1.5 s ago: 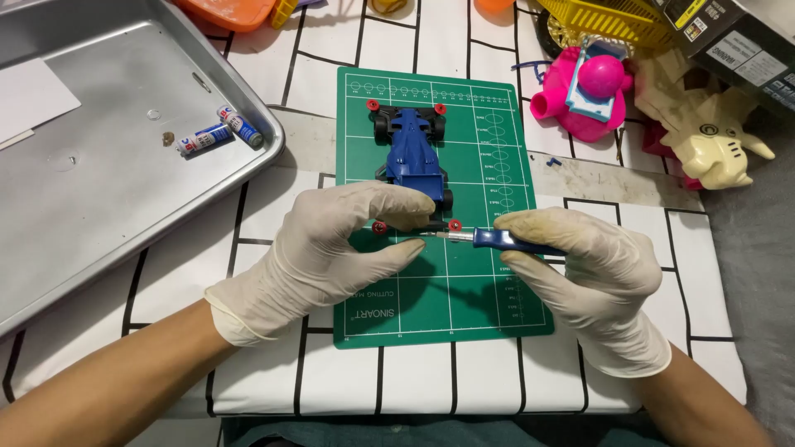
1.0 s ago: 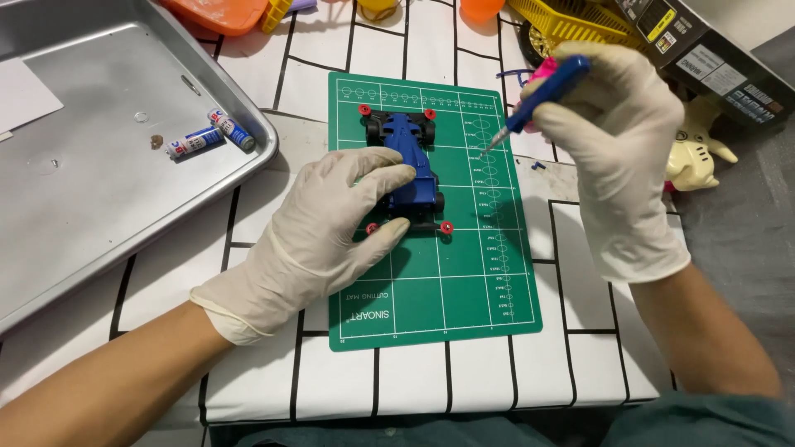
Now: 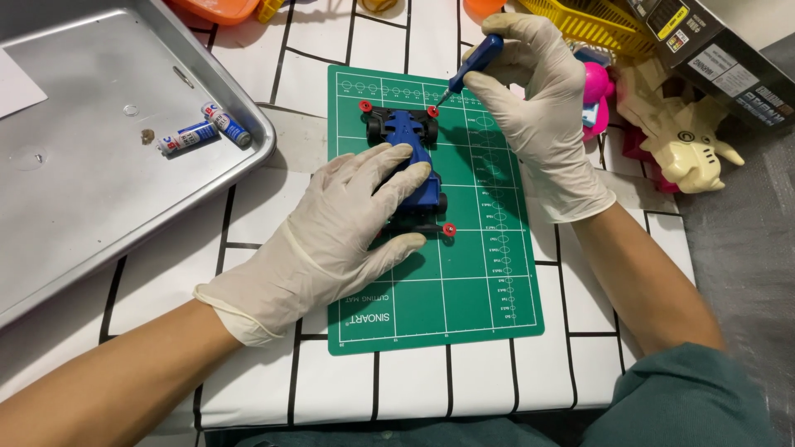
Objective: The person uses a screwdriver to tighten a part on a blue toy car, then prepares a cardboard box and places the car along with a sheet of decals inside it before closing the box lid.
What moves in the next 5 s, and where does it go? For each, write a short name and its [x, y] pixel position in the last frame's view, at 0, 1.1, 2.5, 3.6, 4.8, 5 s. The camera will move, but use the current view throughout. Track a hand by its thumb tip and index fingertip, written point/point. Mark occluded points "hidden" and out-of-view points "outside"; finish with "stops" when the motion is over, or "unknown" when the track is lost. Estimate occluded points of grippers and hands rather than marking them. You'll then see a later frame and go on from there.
blue-handled screwdriver: [470, 68] [477, 63] [457, 114] [459, 122] [471, 73] [469, 74]
left hand: [422, 241]/[425, 166] [421, 201]/[410, 142] [402, 178]/[389, 149] [403, 182]/[388, 145] [407, 223]/[411, 169] [406, 223]/[411, 169]
right hand: [464, 73]/[489, 26] [478, 61]/[505, 9] [459, 121]/[509, 58] [457, 131]/[493, 49] [468, 75]/[482, 25] [465, 77]/[479, 25]

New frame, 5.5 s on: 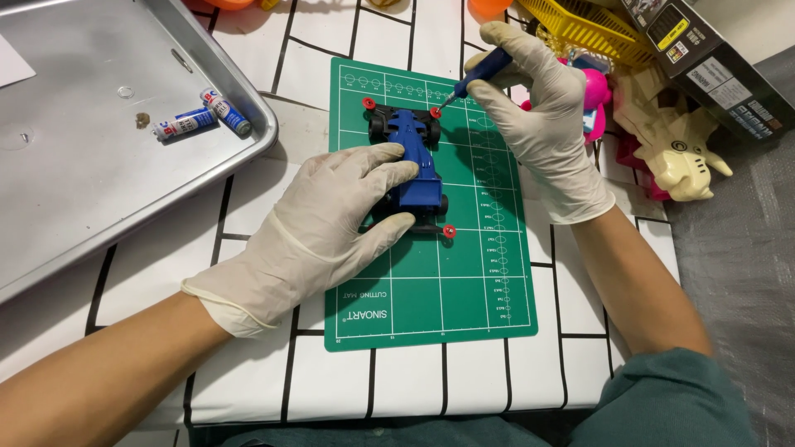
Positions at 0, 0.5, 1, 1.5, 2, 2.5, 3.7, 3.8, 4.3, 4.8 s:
blue-handled screwdriver: [476, 76] [475, 74] [474, 75] [470, 77] [469, 80] [467, 84] [469, 94] [469, 92] [476, 107] [470, 97]
right hand: [467, 81]/[489, 30] [487, 60]/[497, 22] [482, 67]/[497, 26] [481, 70]/[493, 29] [483, 68]/[489, 35] [477, 75]/[483, 55] [455, 101]/[477, 70] [459, 105]/[484, 70] [450, 127]/[516, 110] [464, 76]/[479, 60]

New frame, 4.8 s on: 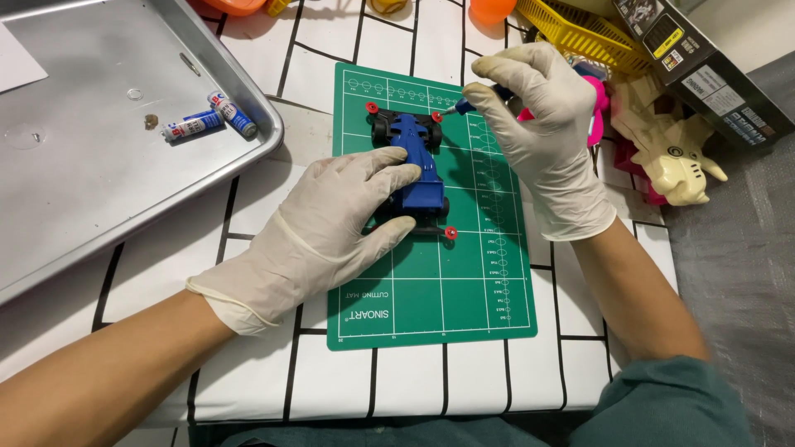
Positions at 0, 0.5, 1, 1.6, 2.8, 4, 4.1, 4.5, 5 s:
blue-handled screwdriver: [472, 102] [473, 97] [471, 95] [466, 96] [471, 97] [549, 130] [557, 147] [564, 189] [500, 238]
left hand: [410, 223]/[419, 168] [410, 224]/[418, 170] [411, 224]/[419, 170] [410, 224]/[419, 169] [409, 225]/[420, 170] [30, 149]/[52, 143] [26, 141]/[63, 147] [180, 152]/[190, 143] [413, 233]/[421, 225]
right hand: [466, 82]/[481, 66] [465, 102]/[468, 80] [465, 97]/[471, 70] [465, 100]/[465, 65] [461, 105]/[469, 62] [536, 132]/[554, 112] [547, 151]/[569, 132] [558, 195]/[576, 169] [506, 243]/[509, 232]

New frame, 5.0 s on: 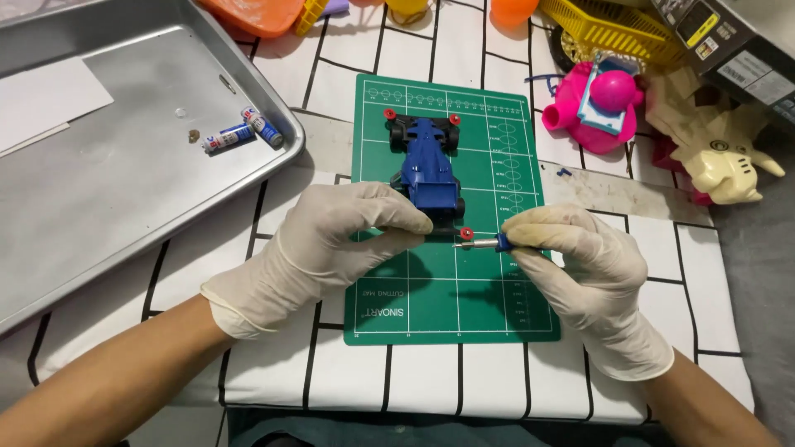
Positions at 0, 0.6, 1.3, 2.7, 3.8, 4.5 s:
blue-handled screwdriver: [507, 242] [488, 253] [488, 255] [481, 250] [411, 46] [391, 69]
left hand: [419, 237]/[424, 229] [432, 255]/[449, 229] [436, 256]/[446, 230] [427, 241]/[445, 222] [411, 226]/[400, 163] [414, 235]/[404, 172]
right hand: [513, 247]/[516, 236] [493, 257]/[496, 246] [492, 259]/[496, 249] [485, 261]/[490, 241] [395, 58]/outside [377, 79]/[368, 18]

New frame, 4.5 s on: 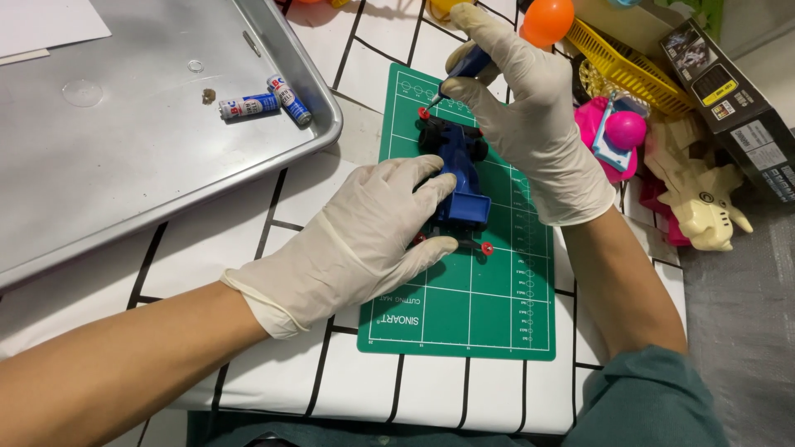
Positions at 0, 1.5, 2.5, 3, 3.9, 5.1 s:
blue-handled screwdriver: [462, 72] [455, 80] [450, 82] [443, 94] stops
right hand: [441, 78]/[457, 15] [470, 64]/[448, 25] [465, 70]/[457, 35] [444, 76]/[448, 61] [457, 68]/[451, 51] [450, 81]/[443, 53]

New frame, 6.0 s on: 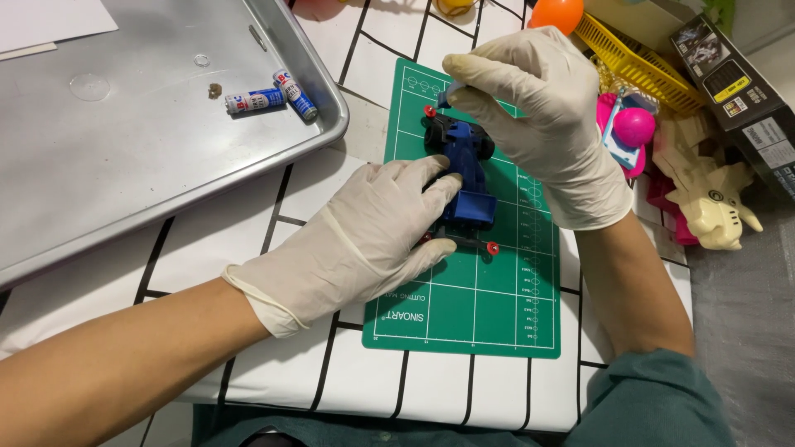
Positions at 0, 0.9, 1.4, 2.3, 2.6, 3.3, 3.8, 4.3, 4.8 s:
blue-handled screwdriver: [448, 94] [452, 88] [455, 89] [457, 87] [460, 85] [459, 84] [459, 87] [463, 83] [497, 82]
right hand: [447, 82]/[451, 61] [460, 71]/[453, 51] [447, 89]/[455, 48] [451, 82]/[452, 43] [456, 80]/[455, 37] [460, 80]/[455, 36] [450, 87]/[456, 39] [449, 82]/[455, 44] [482, 81]/[505, 42]

